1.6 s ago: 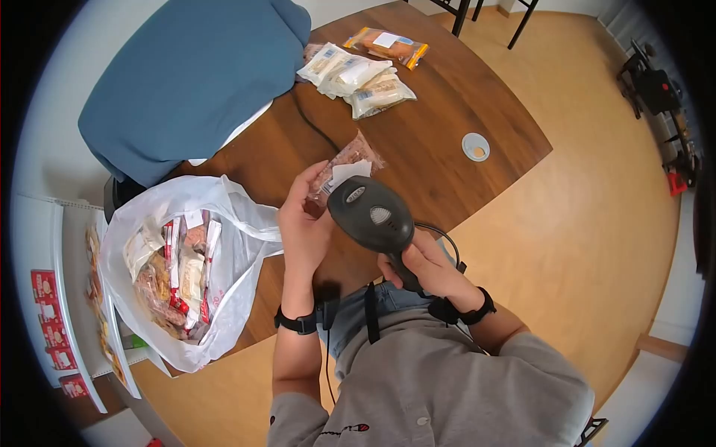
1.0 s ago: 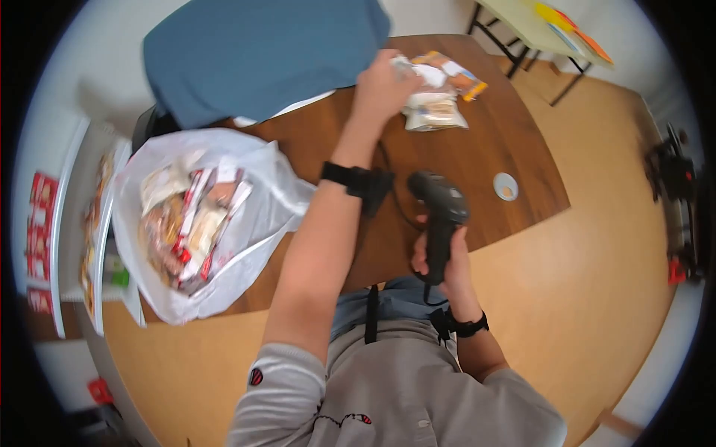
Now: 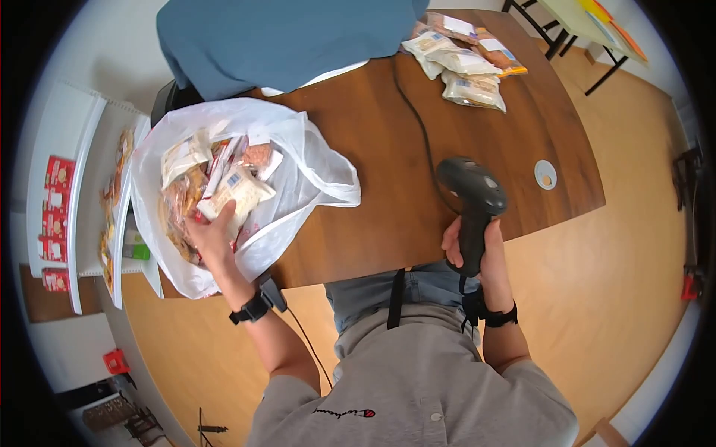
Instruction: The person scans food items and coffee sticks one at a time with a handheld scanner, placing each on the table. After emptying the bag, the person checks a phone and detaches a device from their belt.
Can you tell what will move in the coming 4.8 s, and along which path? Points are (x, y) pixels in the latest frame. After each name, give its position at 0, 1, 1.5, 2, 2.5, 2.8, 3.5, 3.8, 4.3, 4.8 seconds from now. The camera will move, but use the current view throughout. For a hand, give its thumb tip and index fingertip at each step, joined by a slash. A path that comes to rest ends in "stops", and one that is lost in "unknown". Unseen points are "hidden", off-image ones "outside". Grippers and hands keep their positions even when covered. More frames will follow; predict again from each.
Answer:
black handheld barcode scanner: (474, 203) (457, 198) (484, 193) (483, 191) (481, 195) (463, 204) (479, 192) stops
white wrapped cake packet: (236, 196) (390, 138) (440, 37) (454, 24) stops
white wrapped cake packet: (185, 156) (185, 156) (185, 156) (221, 163) (206, 161) (398, 145) (412, 56) (456, 40) (461, 44) (461, 44)
red and white coffee stick: hidden (267, 173) (267, 173) (267, 173) (267, 173) (267, 173) (267, 173) (267, 173) (267, 173) (206, 169)
left hand: (231, 202)/(202, 198) (368, 141)/(360, 126) (429, 31)/(426, 24) (226, 166)/(209, 152) (215, 182)/(180, 158) (374, 169)/(373, 130) (419, 81)/(394, 43) (466, 56)/(439, 18) (250, 169)/(239, 166) (218, 191)/(208, 185)
right hand: (506, 220)/(452, 224) (477, 231)/(437, 219) (507, 205)/(463, 193) (509, 208)/(464, 192) (509, 215)/(466, 194) (490, 234)/(447, 213) (504, 202)/(458, 193) stops

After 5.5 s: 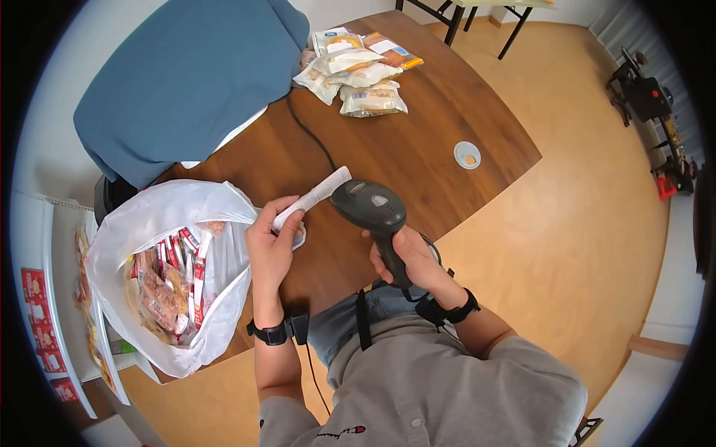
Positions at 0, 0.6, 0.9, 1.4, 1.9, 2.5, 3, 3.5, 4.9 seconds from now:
black handheld barcode scanner: (375, 219) (391, 205) (395, 206) (391, 202) (394, 204) (386, 208) (385, 206) (386, 208) (388, 215)
red and white coffee stick: (312, 198) (294, 121) (300, 129) stops
red and white coffee stick: hidden hidden hidden (206, 247) (196, 257) (310, 177) (282, 150) (295, 115) (295, 115)
purple and clear snack packet: (213, 229) (213, 229) (213, 229) (213, 229) (213, 229) (213, 229) (213, 229) hidden (303, 180)
left hand: (299, 212)/(297, 200) (275, 132)/(268, 119) (241, 184)/(238, 177) (208, 262)/(196, 254) (193, 274)/(187, 276) (292, 186)/(289, 178) (264, 169)/(263, 159) (207, 205)/(205, 204) (271, 186)/(264, 191)
right hand: (399, 232)/(364, 233) (421, 201)/(372, 211) (421, 203)/(370, 214) (426, 199)/(374, 207) (428, 201)/(376, 209) (415, 212)/(370, 218) (416, 209)/(369, 216) (417, 210)/(369, 213) (418, 221)/(371, 223)

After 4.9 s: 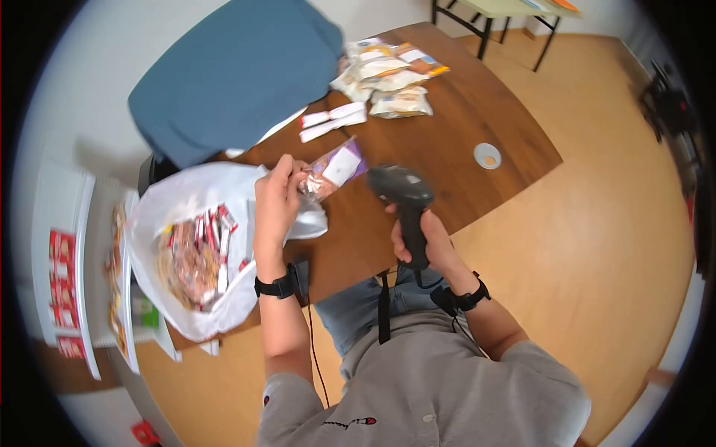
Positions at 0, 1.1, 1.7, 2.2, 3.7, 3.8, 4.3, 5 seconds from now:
black handheld barcode scanner: (405, 201) (398, 199) (399, 199) (403, 197) (369, 209) (376, 203) (404, 209) (401, 211)
purple and clear snack packet: (333, 170) (331, 118) (332, 112) stops
purple and clear snack packet: (192, 268) (192, 268) (192, 268) (189, 269) (334, 156) (330, 146) (322, 91) (322, 91)
left hand: (303, 169)/(297, 173) (289, 119)/(283, 114) (201, 266)/(197, 267) (194, 277)/(171, 278) (324, 178)/(321, 167) (318, 158)/(315, 150) (292, 98)/(286, 91) (226, 282)/(218, 282)
right hand: (431, 207)/(390, 209) (425, 200)/(384, 207) (428, 198)/(385, 204) (431, 198)/(387, 203) (388, 229)/(381, 239) (395, 223)/(378, 225) (427, 218)/(398, 216) (425, 215)/(393, 220)

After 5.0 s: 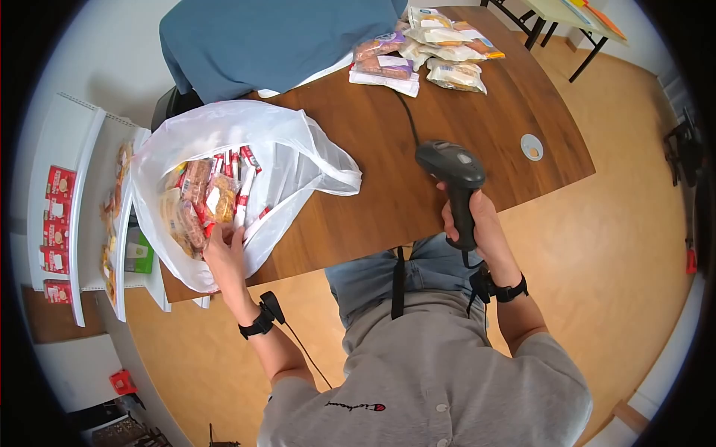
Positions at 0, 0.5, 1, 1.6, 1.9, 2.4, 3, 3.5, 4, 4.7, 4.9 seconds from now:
black handheld barcode scanner: (455, 179) (465, 179) (441, 181) (449, 164) (456, 162) (458, 163) (462, 162) (437, 167) (452, 159) (460, 159) (462, 159)
red and white coffee stick: (209, 227) (213, 237) (351, 156) (372, 107) (426, 49) (395, 61) stops
red and white coffee stick: (244, 192) (244, 192) (244, 192) (244, 192) (244, 192) (244, 192) (247, 193) (302, 158) (403, 75) (399, 100) (399, 100)
left hand: (238, 230)/(229, 229) (241, 250)/(234, 242) (334, 175)/(324, 172) (341, 130)/(336, 125) (388, 44)/(376, 31) (237, 161)/(231, 162) (241, 219)/(230, 210) (281, 175)/(281, 165) (372, 81)/(358, 62) (232, 217)/(208, 210) (234, 216)/(201, 204)
right hand: (482, 187)/(442, 188) (493, 188)/(449, 187) (459, 206)/(434, 196) (479, 172)/(434, 174) (486, 167)/(439, 169) (489, 165)/(442, 166) (491, 166)/(444, 165) (470, 179)/(427, 178) (476, 165)/(434, 164) (491, 162)/(443, 162) (494, 164)/(445, 163)

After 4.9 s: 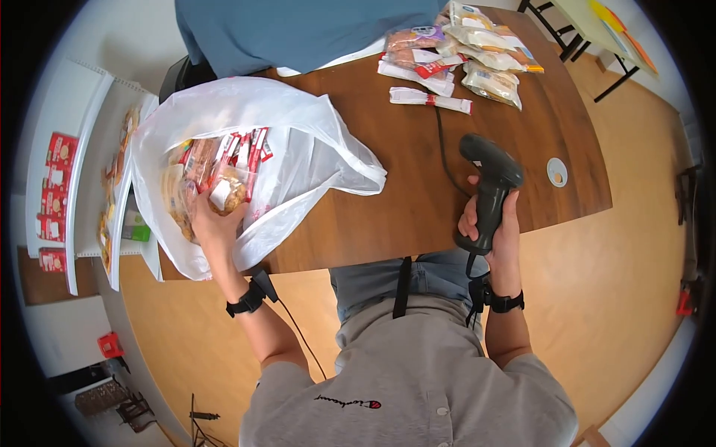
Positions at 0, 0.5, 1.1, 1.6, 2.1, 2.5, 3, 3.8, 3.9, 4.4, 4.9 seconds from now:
black handheld barcode scanner: (491, 179) (473, 183) (470, 183) (489, 185) (490, 183) (470, 187) (469, 190) (486, 181) stops
clear packet of golden snack: (227, 191) (401, 122) (428, 133) (452, 69) stops
red and white coffee stick: hidden hidden hidden hidden (237, 159) (289, 145) (390, 156) (443, 66) stops
red and white coffee stick: hidden hidden hidden hidden hidden hidden hidden hidden (245, 147) (249, 139) (229, 150)
left hand: (240, 202)/(205, 186) (395, 150)/(386, 102) (418, 159)/(425, 112) (393, 72)/(375, 40) (255, 182)/(246, 180) (282, 164)/(273, 165) (375, 169)/(372, 165) (268, 153)/(264, 144) (269, 153)/(266, 144) (277, 155)/(269, 135) (244, 156)/(232, 141)
right hand: (522, 191)/(473, 178) (501, 201)/(460, 189) (496, 206)/(453, 193) (518, 196)/(469, 183) (520, 196)/(470, 183) (493, 207)/(454, 198) (488, 218)/(458, 203) (516, 193)/(467, 181) stops

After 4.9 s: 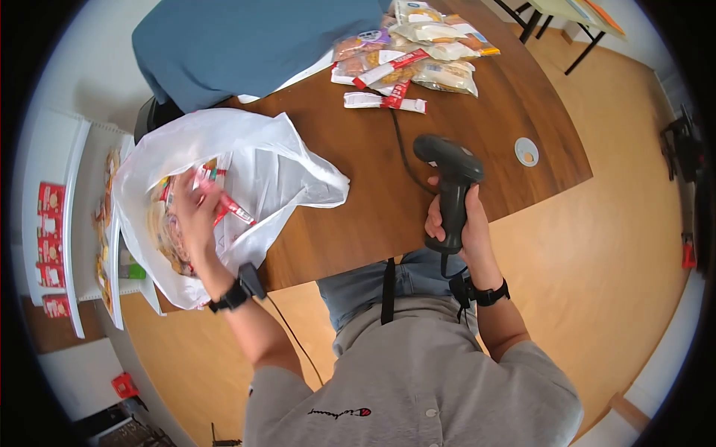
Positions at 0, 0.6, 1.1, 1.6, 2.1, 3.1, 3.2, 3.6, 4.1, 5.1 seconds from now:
black handheld barcode scanner: (451, 177) (419, 199) (435, 182) (442, 181) (447, 182) (434, 182) (434, 182) (437, 184) (438, 184) (420, 197)
red and white coffee stick: (201, 183) (338, 182) (353, 61) (388, 48) stops
red and white coffee stick: hidden (222, 188) (222, 188) (222, 188) (216, 188) (335, 144) (340, 101) (400, 82) (420, 128) (420, 128)
red and white coffee stick: hidden hidden hidden hidden hidden (204, 187) (204, 187) (204, 187) (201, 196) (355, 171)
left hand: (215, 187)/(202, 174) (326, 189)/(312, 197) (309, 66)/(316, 75) (221, 196)/(217, 193) (219, 197)/(210, 201) (310, 164)/(316, 169) (306, 122)/(309, 117) (322, 139)/(321, 127) (202, 220)/(195, 217) (327, 189)/(325, 186)
right hand: (483, 183)/(433, 179) (440, 225)/(411, 216) (461, 193)/(417, 190) (475, 186)/(424, 185) (478, 188)/(427, 183) (461, 194)/(418, 195) (461, 193)/(417, 194) (469, 192)/(420, 191) (470, 190)/(420, 190) (439, 219)/(412, 212)

